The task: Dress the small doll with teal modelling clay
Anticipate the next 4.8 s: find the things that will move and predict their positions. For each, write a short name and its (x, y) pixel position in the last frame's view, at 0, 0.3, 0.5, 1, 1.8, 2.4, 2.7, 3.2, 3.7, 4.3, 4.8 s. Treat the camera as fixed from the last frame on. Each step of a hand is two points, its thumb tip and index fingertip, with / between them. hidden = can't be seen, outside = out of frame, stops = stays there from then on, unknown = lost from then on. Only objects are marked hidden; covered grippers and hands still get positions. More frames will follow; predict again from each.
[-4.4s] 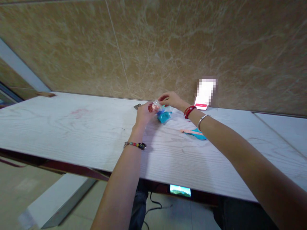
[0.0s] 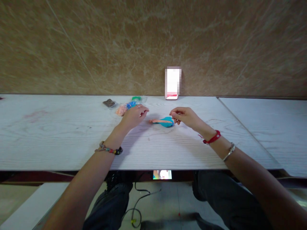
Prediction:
small strip of peach clay: (171, 117) (171, 120) (164, 128) (161, 136) (162, 139) (163, 137) (165, 134) (170, 133) hidden hidden hidden
left hand: (146, 112)/(149, 112) (136, 109)/(139, 110) (139, 111)/(141, 112) (140, 113)/(143, 114) (141, 115)/(143, 115) (142, 115)/(143, 116) (141, 114)/(143, 115) (142, 115)/(145, 116) (142, 115)/(144, 116) (143, 115)/(144, 117) (151, 120)/(151, 115)
right hand: (169, 114)/(170, 117) (169, 120)/(167, 116) (165, 130)/(165, 133) (164, 138)/(164, 140) (163, 142)/(161, 142) (165, 141)/(161, 140) (168, 138)/(164, 137) (173, 135)/(170, 136) (175, 144)/(170, 134) (183, 144)/(175, 136) (184, 141)/(177, 140)

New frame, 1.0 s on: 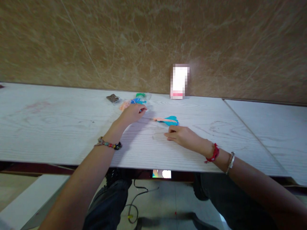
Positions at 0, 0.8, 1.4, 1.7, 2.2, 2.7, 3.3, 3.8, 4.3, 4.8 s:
small strip of peach clay: (165, 135) (165, 138) (166, 136) (169, 133) (173, 132) hidden hidden hidden (186, 141) (179, 122)
left hand: (144, 110)/(146, 112) (145, 112)/(147, 113) (146, 112)/(147, 113) (145, 111)/(147, 113) (146, 112)/(148, 113) (146, 112)/(148, 113) (147, 112)/(148, 114) (155, 118)/(155, 113) (153, 115)/(153, 113) (164, 112)/(164, 114)
right hand: (168, 137)/(167, 140) (167, 141)/(165, 141) (169, 141)/(165, 139) (172, 137)/(168, 136) (177, 135)/(174, 136) (179, 144)/(174, 134) (187, 144)/(179, 136) (188, 141)/(181, 140) (186, 141)/(186, 144) (181, 121)/(181, 117)

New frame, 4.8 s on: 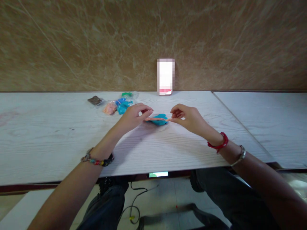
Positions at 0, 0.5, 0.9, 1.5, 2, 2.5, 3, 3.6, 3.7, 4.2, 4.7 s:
small strip of peach clay: (168, 120) (163, 117) (164, 116) (167, 112) (159, 130) stops
left hand: (151, 111)/(152, 113) (161, 117)/(160, 121) (163, 118)/(162, 121) (162, 123)/(163, 121) (164, 121)/(161, 123) (164, 121)/(162, 124) (146, 105)/(147, 111) (140, 102)/(144, 108) (142, 103)/(145, 109) (143, 105)/(145, 110) (146, 108)/(147, 113)
right hand: (169, 120)/(170, 115) (163, 117)/(163, 119) (163, 117)/(163, 120) (171, 111)/(166, 110) (164, 121)/(167, 123) (164, 124)/(161, 122) (178, 119)/(174, 119) (181, 137)/(173, 129) (180, 136)/(172, 128) (179, 139)/(172, 128) (179, 128)/(173, 125)

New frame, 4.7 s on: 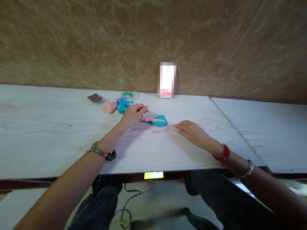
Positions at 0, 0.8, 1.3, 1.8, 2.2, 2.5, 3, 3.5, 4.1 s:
left hand: (147, 109)/(147, 114) (145, 108)/(146, 114) (145, 108)/(146, 114) (146, 109)/(146, 115) (145, 108)/(145, 113) (145, 108)/(146, 113) (146, 110)/(147, 116) (147, 111)/(147, 117) (150, 115)/(149, 118)
right hand: (177, 130)/(171, 127) (180, 132)/(176, 133) (180, 136)/(175, 136) (182, 145)/(175, 132) (182, 147)/(173, 135) (177, 135)/(174, 136) (163, 118)/(161, 118) (162, 118)/(161, 119) (164, 119)/(162, 123)

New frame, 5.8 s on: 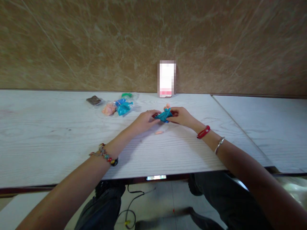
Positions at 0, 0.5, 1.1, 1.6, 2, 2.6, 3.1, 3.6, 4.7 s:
left hand: (160, 120)/(162, 115) (167, 124)/(167, 107) (164, 124)/(165, 104) (165, 120)/(165, 104) (166, 119)/(165, 118) (167, 120)/(165, 120) (167, 121)/(165, 120) (166, 121)/(165, 120) (166, 118)/(166, 117)
right hand: (167, 120)/(165, 117) (168, 120)/(170, 119) (169, 124)/(167, 119) (168, 125)/(167, 121) (168, 124)/(167, 118) (170, 122)/(169, 118) (170, 119)/(169, 115) (172, 117)/(170, 116) (171, 113)/(168, 107)

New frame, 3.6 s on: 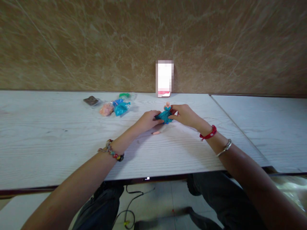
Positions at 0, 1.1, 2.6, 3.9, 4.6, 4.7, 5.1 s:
small doll in teal clay dress: (166, 114) (167, 114) (167, 115) (170, 110) (172, 120) stops
left hand: (164, 121)/(163, 121) (164, 119)/(164, 117) (163, 116)/(165, 113) (161, 113)/(162, 109) (168, 124)/(166, 122) stops
right hand: (170, 117)/(168, 116) (168, 113)/(165, 107) (170, 116)/(166, 108) (169, 111)/(169, 103) (175, 119)/(170, 117) (173, 121)/(169, 121) (172, 120)/(169, 123)

